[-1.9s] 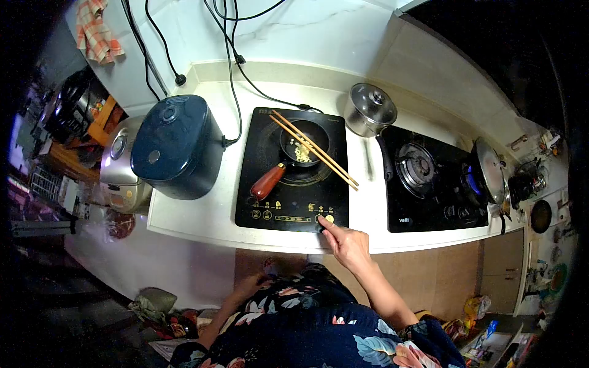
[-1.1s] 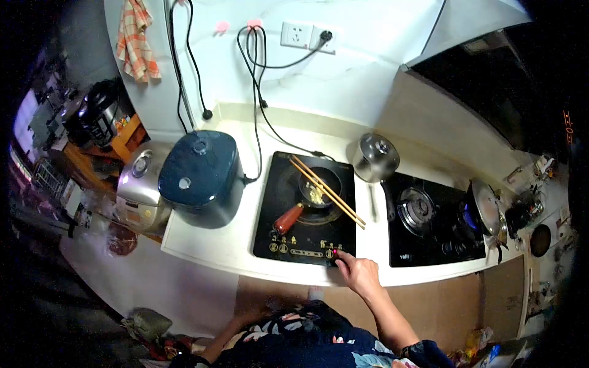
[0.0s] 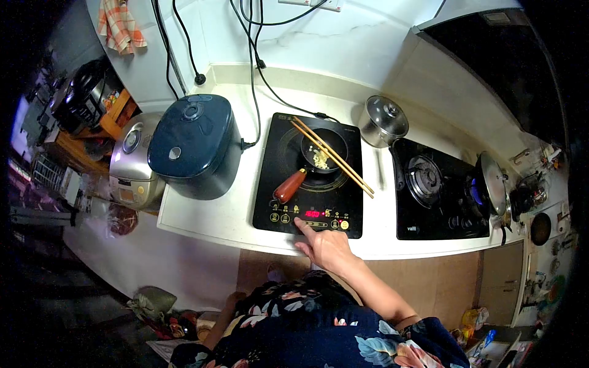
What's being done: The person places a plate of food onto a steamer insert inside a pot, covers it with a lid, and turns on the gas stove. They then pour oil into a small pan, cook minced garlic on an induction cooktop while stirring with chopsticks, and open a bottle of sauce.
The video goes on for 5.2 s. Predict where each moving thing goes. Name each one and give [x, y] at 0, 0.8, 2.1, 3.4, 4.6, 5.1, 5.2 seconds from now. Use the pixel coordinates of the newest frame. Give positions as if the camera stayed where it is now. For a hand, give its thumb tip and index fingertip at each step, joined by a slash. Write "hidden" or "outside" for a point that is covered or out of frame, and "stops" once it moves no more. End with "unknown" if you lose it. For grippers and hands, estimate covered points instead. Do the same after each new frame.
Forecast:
glass oil dispenser with steel lid: hidden hidden hidden hidden hidden [513, 239] [474, 214]
left hand: [242, 296]/[246, 296] [242, 294]/[246, 295] [345, 295]/[338, 296] unknown
right hand: [298, 246]/[300, 220] [296, 253]/[300, 224] [404, 302]/[404, 308] [379, 367]/[372, 366] [374, 348]/[370, 350] [376, 321]/[373, 323] [377, 314]/[374, 316]

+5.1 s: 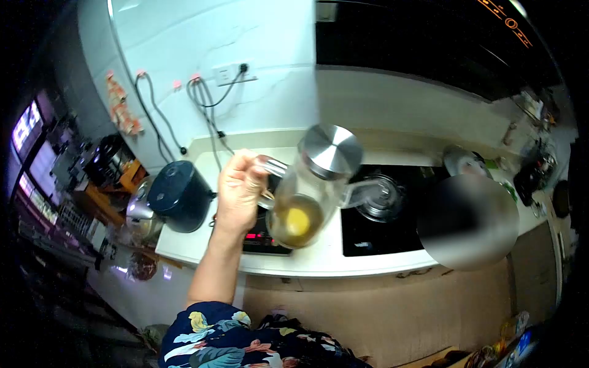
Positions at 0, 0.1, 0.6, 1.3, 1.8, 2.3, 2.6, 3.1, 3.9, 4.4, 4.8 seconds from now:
glass oil dispenser with steel lid: [311, 190] [253, 182] [201, 184] [205, 192] [208, 188] [208, 188] [209, 186] [209, 185] stops
left hand: [259, 168]/[265, 168] [212, 162]/[217, 162] [188, 171]/[185, 173] [205, 181]/[197, 182] [210, 178]/[202, 177] [212, 177]/[204, 175] [213, 176]/[205, 173] [213, 174]/[205, 171] [208, 174]/[202, 172] stops
right hand: [360, 350]/[359, 352] [360, 342]/[358, 345] [327, 338]/[326, 338] [322, 336]/[322, 337] [321, 336]/[320, 337] [320, 336]/[319, 337] [318, 335]/[318, 336] stops

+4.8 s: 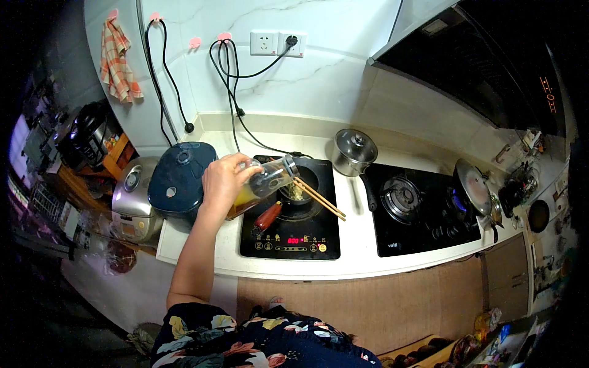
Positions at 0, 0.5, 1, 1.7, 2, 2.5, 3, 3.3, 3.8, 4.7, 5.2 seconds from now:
glass oil dispenser with steel lid: [260, 184] [257, 172] [343, 175] [533, 314] hidden hidden hidden hidden hidden hidden hidden
pair of wooden chopsticks: [309, 190] [309, 190] [309, 190] [309, 190] [309, 190] [309, 190] [309, 190] [309, 190] [309, 190] [302, 182] [326, 178]
left hand: [260, 170]/[246, 166] [236, 156]/[232, 154] [312, 147]/[312, 154] [535, 290]/[531, 293] unknown
right hand: [343, 332]/[342, 334] [343, 331]/[343, 332] [332, 339]/[334, 339] outside outside outside outside [388, 353]/[384, 356] [374, 333]/[370, 337] [339, 206]/[335, 201] [352, 171]/[348, 170]

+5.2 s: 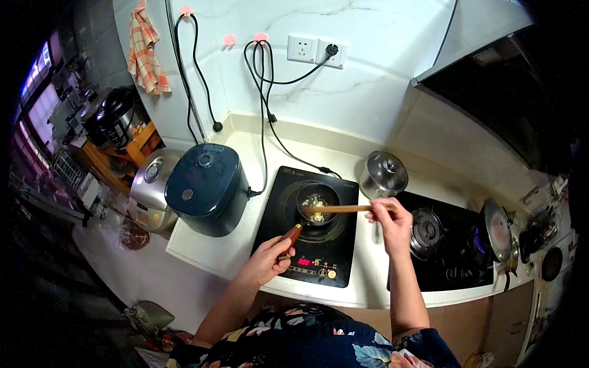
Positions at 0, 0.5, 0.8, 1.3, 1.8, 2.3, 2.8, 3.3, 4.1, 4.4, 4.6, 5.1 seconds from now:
pair of wooden chopsticks: [348, 209] [361, 210] [355, 205] [367, 203] [364, 211] [356, 211] [353, 202] [362, 202] [366, 206] [359, 203] [359, 211] [356, 205]
left hand: [286, 239]/[295, 237] [288, 238]/[294, 237] [286, 237]/[292, 238] [286, 235]/[293, 239] [285, 236]/[292, 239] [284, 234]/[293, 235] [279, 232]/[288, 233] [276, 233]/[282, 232] [279, 241]/[274, 226] stops
right hand: [377, 206]/[373, 203] [358, 200]/[355, 204] [357, 196]/[352, 199] [369, 193]/[364, 198] [367, 200]/[359, 205] [356, 202]/[351, 205] [355, 193]/[349, 197] [365, 190]/[358, 195] [370, 194]/[364, 200] [364, 194]/[357, 198] [363, 199]/[357, 206] [361, 196]/[354, 201]

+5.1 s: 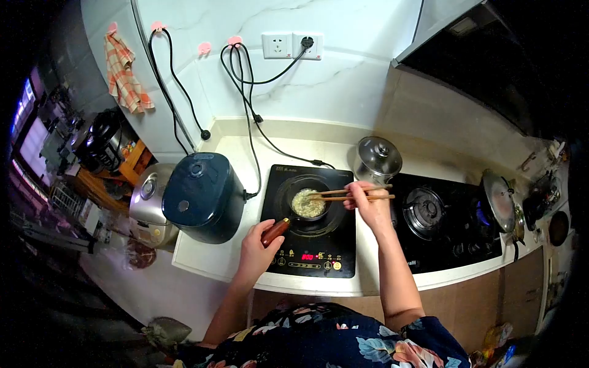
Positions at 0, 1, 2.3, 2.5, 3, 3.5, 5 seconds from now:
pair of wooden chopsticks: [351, 194] [361, 203] [354, 204] [341, 205] [344, 197] [357, 194] [346, 199]
left hand: [281, 239]/[270, 221] [295, 274]/[300, 266] [272, 260]/[260, 239] [274, 250]/[268, 234] [275, 244]/[273, 231] [271, 242]/[270, 231] [274, 244]/[265, 228]
right hand: [354, 184]/[348, 190] [361, 193]/[356, 196] [351, 196]/[350, 198] [340, 197]/[335, 200] [347, 188]/[342, 190] [360, 183]/[355, 188] [346, 191]/[343, 196]

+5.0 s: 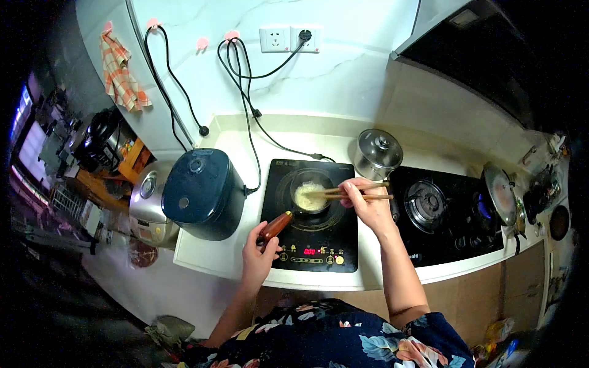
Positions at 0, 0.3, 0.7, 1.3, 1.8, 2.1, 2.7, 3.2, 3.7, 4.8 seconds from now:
pair of wooden chopsticks: [348, 192] [344, 199] [343, 200] [347, 195] [345, 196] [358, 197] [363, 192] [358, 190] [349, 199] [346, 192]
right hand: [348, 185]/[344, 190] [342, 194]/[339, 196] [341, 192]/[339, 196] [349, 186]/[343, 192] [348, 186]/[341, 190] [361, 184]/[354, 192] [364, 180]/[358, 186] [360, 181]/[353, 184] [351, 187]/[345, 194] [346, 188]/[342, 190]

